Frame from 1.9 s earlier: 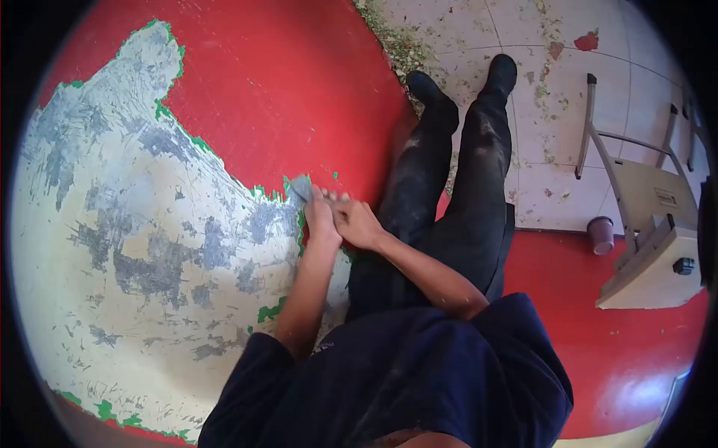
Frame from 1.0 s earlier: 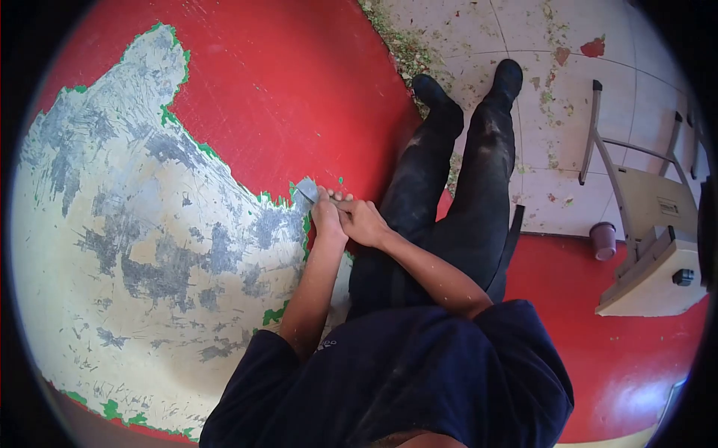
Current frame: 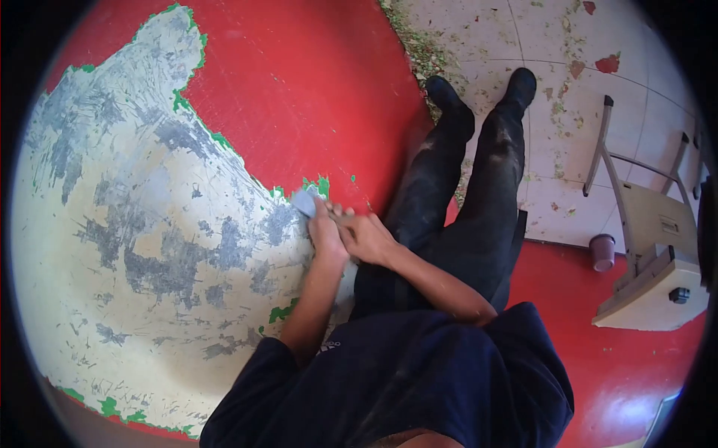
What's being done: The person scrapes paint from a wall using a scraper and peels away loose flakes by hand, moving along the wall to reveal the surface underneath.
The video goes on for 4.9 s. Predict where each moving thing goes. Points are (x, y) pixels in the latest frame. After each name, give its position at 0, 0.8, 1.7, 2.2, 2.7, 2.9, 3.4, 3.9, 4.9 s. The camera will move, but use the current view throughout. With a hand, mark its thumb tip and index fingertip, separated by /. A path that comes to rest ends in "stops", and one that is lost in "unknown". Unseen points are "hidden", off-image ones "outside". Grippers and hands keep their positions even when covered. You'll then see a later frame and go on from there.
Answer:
metal paint scraper with wooden handle: (316, 211) (308, 196) hidden hidden hidden hidden hidden hidden (364, 261)
left hand: (316, 198)/(329, 208) (309, 190)/(320, 201) (361, 238)/(359, 226) (307, 180)/(292, 156) (430, 302)/(429, 297) (452, 255)/(453, 249) (352, 258)/(351, 247) (344, 254)/(342, 245) (292, 283)/(312, 251)
right hand: (344, 230)/(345, 232) (332, 217)/(330, 219) unknown

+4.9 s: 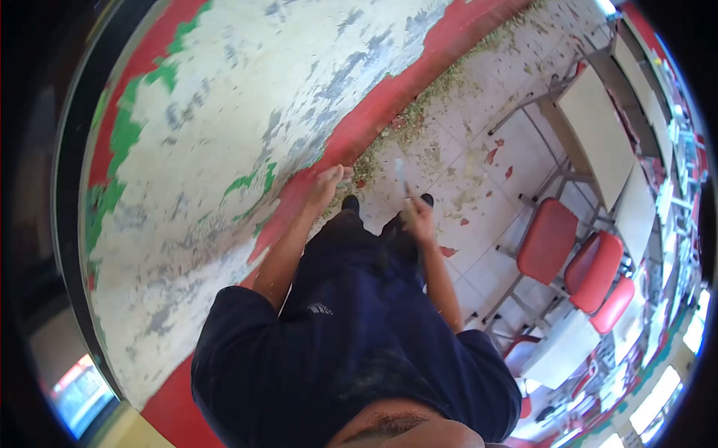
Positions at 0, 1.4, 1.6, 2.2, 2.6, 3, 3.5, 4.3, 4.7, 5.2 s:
metal paint scraper with wooden handle: (405, 188) (327, 163) (327, 162) (324, 159) (327, 164) (327, 160) (329, 162) (330, 162) (331, 165) (326, 162)
left hand: (339, 167)/(347, 170) (325, 153)/(333, 158) stops
right hand: (406, 202)/(407, 186) (337, 174)/(333, 167) (334, 174)/(332, 167) (334, 170)/(328, 163) (336, 176)/(331, 171) (336, 172)/(333, 170) (339, 173)/(337, 172) (339, 173)/(337, 170) (340, 177)/(337, 175) (336, 176)/(333, 171)

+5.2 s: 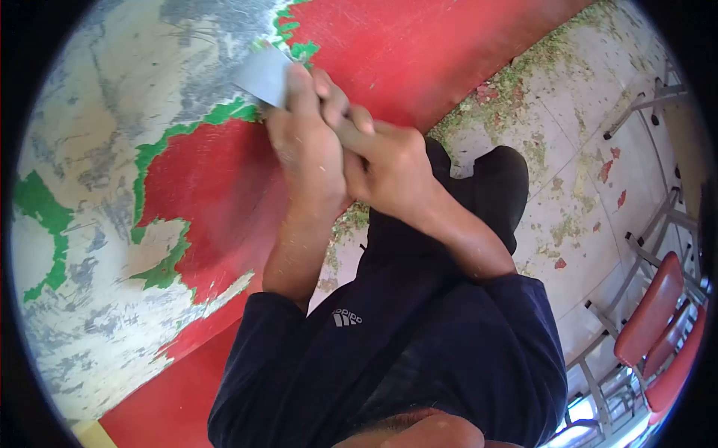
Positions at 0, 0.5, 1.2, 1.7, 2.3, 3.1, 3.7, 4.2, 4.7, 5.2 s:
metal paint scraper with wooden handle: (303, 103) (308, 128) (325, 116) (325, 114) (322, 110) (318, 111) (311, 112) (335, 117) (343, 117) (333, 106)
left hand: (297, 80)/(325, 104) (261, 96)/(314, 103) (301, 82)/(340, 110) (298, 80)/(337, 106) (296, 73)/(334, 104) (292, 75)/(333, 106) (284, 76)/(325, 106) (314, 73)/(345, 106) (322, 78)/(355, 112) (316, 74)/(350, 109)
right hand: (347, 156)/(332, 136) (358, 170)/(348, 120) (368, 143)/(358, 130) (367, 142)/(355, 127) (369, 143)/(358, 130) (369, 140)/(357, 128) (364, 142)/(354, 136) (378, 146)/(364, 130) (390, 155)/(378, 146) (380, 142)/(378, 145)

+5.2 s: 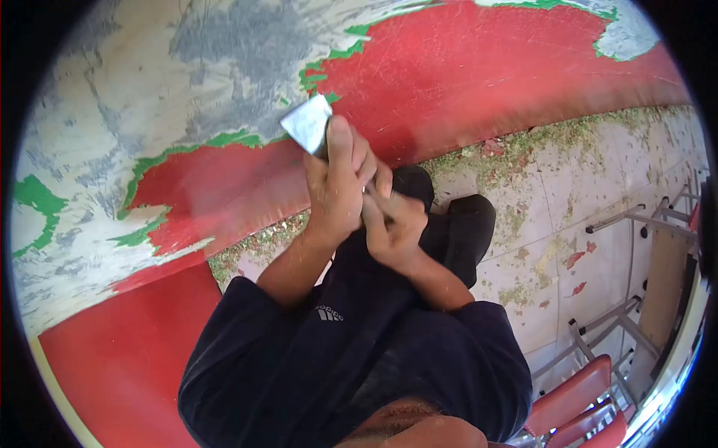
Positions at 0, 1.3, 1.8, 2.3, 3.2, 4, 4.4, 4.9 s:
left hand: (331, 125)/(349, 167) (333, 113)/(354, 162) (347, 112)/(362, 158) (339, 115)/(355, 162) (350, 117)/(360, 162) (339, 118)/(353, 167) (343, 100)/(358, 153) (345, 108)/(357, 157)
right hand: (366, 200)/(363, 202) (369, 197)/(362, 184) (377, 198)/(369, 182) (372, 204)/(366, 190) (374, 202)/(367, 197) (372, 211)/(366, 187) (370, 194)/(363, 187) (375, 200)/(368, 174)

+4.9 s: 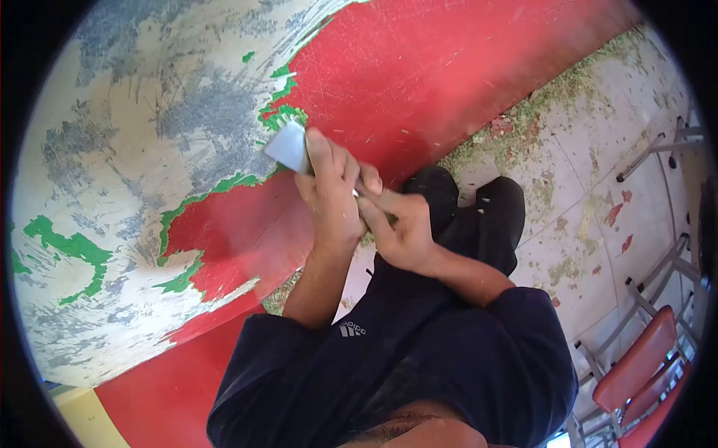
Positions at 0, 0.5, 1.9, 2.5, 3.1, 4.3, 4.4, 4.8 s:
metal paint scraper with wooden handle: (322, 170) (316, 175) (324, 167) (334, 161) (328, 171) (321, 144) (319, 124) (322, 161)
left hand: (308, 132)/(334, 170) (299, 133)/(328, 173) (311, 129)/(334, 170) (313, 125)/(335, 163) (307, 132)/(330, 170) (297, 112)/(322, 143) (294, 101)/(319, 132) (304, 121)/(325, 156)
right hand: (366, 203)/(353, 182) (355, 198)/(350, 203) (366, 209)/(355, 189) (378, 204)/(367, 181) (368, 204)/(357, 178) (364, 187)/(353, 161) (369, 185)/(359, 159) (364, 198)/(353, 174)

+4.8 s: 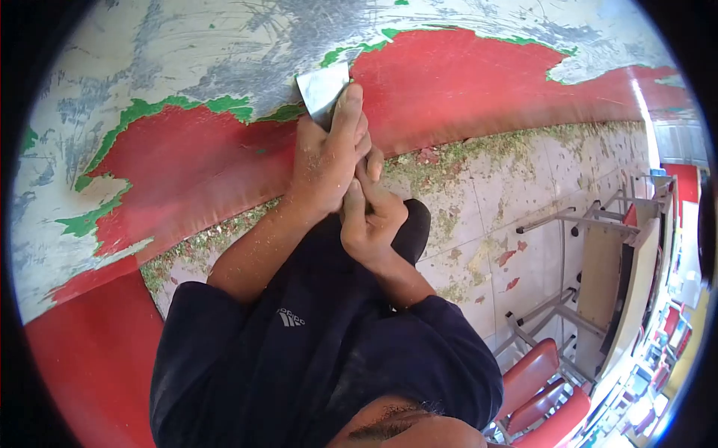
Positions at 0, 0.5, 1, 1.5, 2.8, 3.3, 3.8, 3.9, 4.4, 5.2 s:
metal paint scraper with wooden handle: (338, 129) (329, 141) (328, 131) (339, 114) (339, 133) (367, 103) (462, 201) (462, 224) (447, 288) (429, 279)
left hand: (358, 84)/(355, 127) (345, 97)/(342, 148) (345, 91)/(342, 141) (366, 70)/(355, 122) (361, 92)/(353, 139) (392, 53)/(395, 103) (340, 141)/(350, 123) (334, 146)/(341, 135) (364, 100)/(354, 103) (323, 219)/(330, 196)
right hand: (352, 181)/(353, 154) (342, 190)/(346, 162) (341, 180)/(340, 162) (348, 168)/(341, 155) (353, 178)/(353, 154) (369, 156)/(372, 129) (456, 229)/(464, 204) (458, 249)/(466, 225) (438, 304)/(447, 287) (423, 297)/(433, 278)

